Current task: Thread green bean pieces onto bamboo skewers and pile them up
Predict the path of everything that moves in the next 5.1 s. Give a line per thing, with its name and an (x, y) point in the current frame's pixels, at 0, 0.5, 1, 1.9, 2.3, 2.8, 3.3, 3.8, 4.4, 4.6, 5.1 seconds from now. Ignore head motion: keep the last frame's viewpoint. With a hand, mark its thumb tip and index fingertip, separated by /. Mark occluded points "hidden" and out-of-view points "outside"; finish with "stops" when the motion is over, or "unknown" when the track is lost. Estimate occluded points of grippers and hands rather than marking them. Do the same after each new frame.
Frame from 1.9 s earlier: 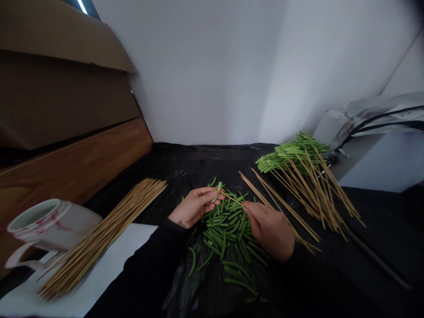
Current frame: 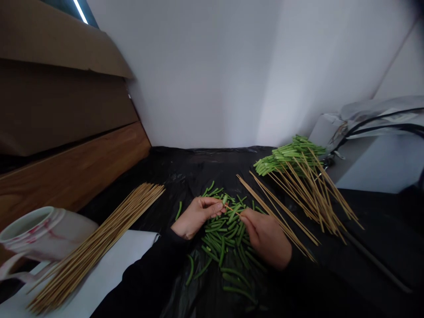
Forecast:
bamboo skewer: (261, 226) (261, 225) (262, 226) (267, 219) (267, 221) (267, 221) (264, 224) (269, 221) stops
green bean piece: (235, 210) (236, 209) (238, 208) (242, 200) (240, 202) (240, 201) (237, 205) (241, 200) stops
green bean piece: (224, 202) (225, 201) (232, 206) (238, 197) (237, 199) (236, 199) (233, 203) (238, 199) stops
green bean piece: hidden hidden hidden hidden hidden (211, 200) (217, 193) (219, 195) hidden hidden hidden
left hand: (224, 205)/(227, 207) (226, 203)/(227, 204) (227, 202)/(229, 204) (218, 197)/(219, 196) (211, 204)/(216, 201) (210, 204)/(216, 202) (219, 197)/(219, 191) (220, 199)/(221, 194) (232, 217)/(230, 216) (231, 216)/(230, 217) (231, 213)/(233, 213)
right hand: (243, 217)/(243, 227) (243, 215)/(240, 223) (245, 216)/(241, 224) (252, 207)/(248, 213) (250, 210)/(246, 214) (248, 211)/(244, 214) (246, 213)/(242, 217) (251, 209)/(246, 214) (251, 207)/(247, 212) stops

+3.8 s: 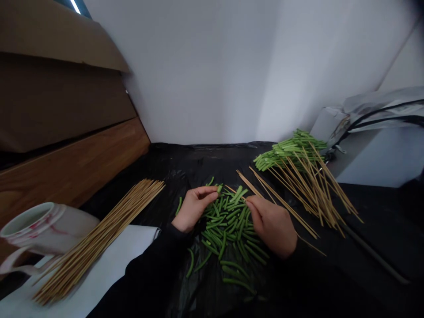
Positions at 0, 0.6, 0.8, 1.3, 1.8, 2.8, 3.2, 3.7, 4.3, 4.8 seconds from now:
green bean piece: hidden hidden hidden hidden (224, 196) (220, 188) stops
left hand: (220, 194)/(220, 189) (231, 212)/(229, 211) (230, 211)/(230, 212) (231, 207)/(233, 208) (232, 201)/(229, 196) (222, 193)/(223, 188) stops

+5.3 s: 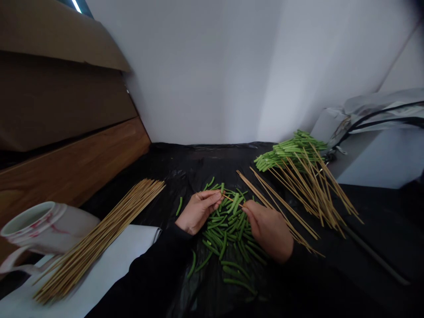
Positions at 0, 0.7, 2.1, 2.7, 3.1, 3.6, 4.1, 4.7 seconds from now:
bamboo skewer: (264, 219) (264, 220) (264, 225) (264, 225) (264, 224) (264, 226) (263, 202) (265, 201)
green bean piece: (237, 204) (238, 205) (239, 207) (239, 207) (239, 208) (238, 208) (238, 185) (239, 184)
green bean piece: (234, 202) (235, 203) (235, 205) (235, 205) (235, 206) (235, 206) (235, 183) (237, 182)
green bean piece: (222, 192) (224, 194) (228, 197) (228, 198) (230, 200) (232, 204) (232, 180) (233, 179)
left hand: (223, 196)/(224, 194) (226, 198)/(226, 197) (230, 201)/(230, 200) (230, 203)/(231, 202) (232, 204)/(232, 204) (233, 205)/(233, 207) (223, 193)/(223, 189) (230, 210)/(236, 204)
right hand: (246, 209)/(246, 218) (246, 210)/(246, 219) (245, 212)/(245, 220) (245, 212)/(244, 221) (245, 212)/(243, 220) (244, 213)/(243, 222) (255, 200)/(251, 204) (257, 197)/(252, 201)

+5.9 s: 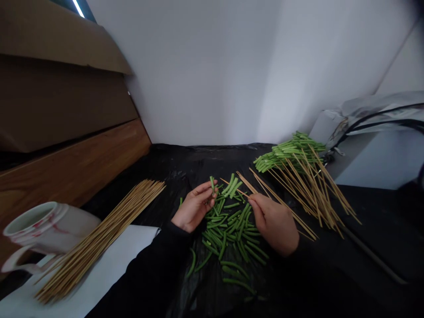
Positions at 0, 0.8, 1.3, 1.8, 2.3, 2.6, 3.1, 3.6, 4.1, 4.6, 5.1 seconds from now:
bamboo skewer: (262, 205) (256, 208) (257, 209) (257, 208) (257, 209) (257, 210) (256, 211) (257, 212) (256, 212) (269, 201) (267, 203)
green bean piece: (236, 189) (231, 196) (231, 196) (231, 195) (230, 196) (230, 197) (231, 199) (230, 200) (229, 200) (246, 182) (241, 185)
green bean piece: (233, 187) (227, 194) (228, 194) (228, 193) (227, 194) (227, 195) (228, 197) (227, 198) (226, 198) (243, 180) (239, 183)
green bean piece: (229, 185) (223, 192) (225, 192) (224, 191) (224, 192) (223, 193) (224, 195) (224, 197) (223, 196) (241, 178) (236, 181)
green bean piece: (213, 186) (212, 187) (213, 187) (213, 187) (213, 187) (213, 188) (216, 190) (218, 192) (220, 195) (238, 176) (234, 179)
left hand: (215, 190)/(217, 183) (213, 189)/(216, 185) (215, 188)/(218, 185) (214, 188)/(215, 185) (214, 189)/(216, 186) (215, 190)/(216, 188) (218, 192)/(218, 190) (221, 194)/(221, 193) (224, 196)/(224, 195) (253, 241)/(255, 239) (259, 256)/(260, 254)
right hand: (252, 202)/(248, 204) (249, 207)/(242, 204) (249, 206)/(242, 204) (251, 207)/(241, 201) (252, 209)/(240, 201) (252, 209)/(240, 203) (251, 210)/(242, 209) (249, 210)/(241, 212) (249, 209)/(241, 209) (263, 195)/(256, 192) (259, 198)/(252, 194)

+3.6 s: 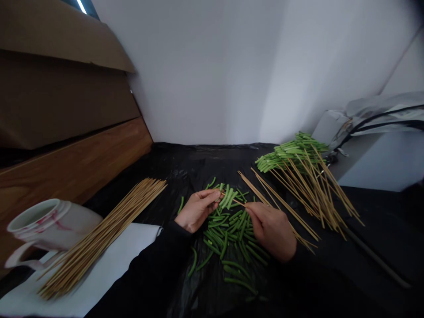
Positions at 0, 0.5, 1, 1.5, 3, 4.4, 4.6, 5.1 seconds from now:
bamboo skewer: (258, 212) (258, 212) (271, 202) (269, 203) (258, 210) (258, 212) stops
green bean piece: (232, 200) (231, 200) (248, 182) (243, 185) (232, 197) (232, 199) stops
green bean piece: (229, 198) (228, 198) (245, 179) (241, 183) (228, 196) (228, 198) stops
green bean piece: (225, 196) (224, 195) (243, 178) (238, 181) (225, 193) (226, 196) stops
green bean piece: (220, 192) (222, 194) (240, 176) (235, 179) (222, 191) (223, 194) stops
left hand: (223, 194)/(223, 192) (226, 196)/(225, 194) (255, 241)/(257, 239) (261, 257)/(261, 254) (215, 189)/(215, 185) (217, 192)/(217, 189) (219, 193)/(218, 190) (220, 195)/(220, 192)
right hand: (251, 210)/(243, 212) (250, 209)/(243, 209) (265, 195)/(258, 192) (261, 198)/(254, 194) (251, 209)/(242, 203) (251, 211)/(243, 212) stops

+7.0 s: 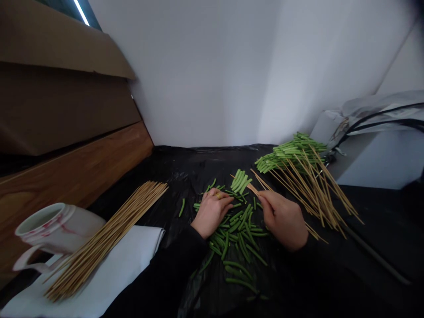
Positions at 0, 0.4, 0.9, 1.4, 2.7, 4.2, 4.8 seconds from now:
bamboo skewer: (269, 204) (268, 205) (261, 210) (259, 210) (259, 211) (258, 215) (259, 216)
green bean piece: (245, 185) (243, 188) (235, 197) (234, 199) stops
green bean piece: (242, 184) (240, 186) (232, 195) (230, 197) stops
green bean piece: (240, 182) (238, 184) (229, 194) (228, 195) (227, 196) stops
green bean piece: (237, 180) (236, 182) (226, 192) (225, 193) (225, 194) stops
green bean piece: (235, 178) (234, 181) (224, 190) (223, 191) (223, 193) stops
green bean piece: hidden (228, 204) (215, 188) (218, 189) (217, 189) (218, 192) (218, 193)
left hand: (235, 206)/(239, 201) (233, 204)/(235, 204) (216, 190)/(218, 184) (219, 191)/(219, 187) (219, 191)/(217, 188) (220, 195)/(219, 192) (220, 196)/(218, 192)
right hand: (263, 199)/(256, 198) (261, 201)/(254, 199) (253, 209)/(247, 208) (252, 209)/(245, 209) (251, 210)/(244, 210) (254, 214)/(243, 213) (253, 214)/(243, 215)

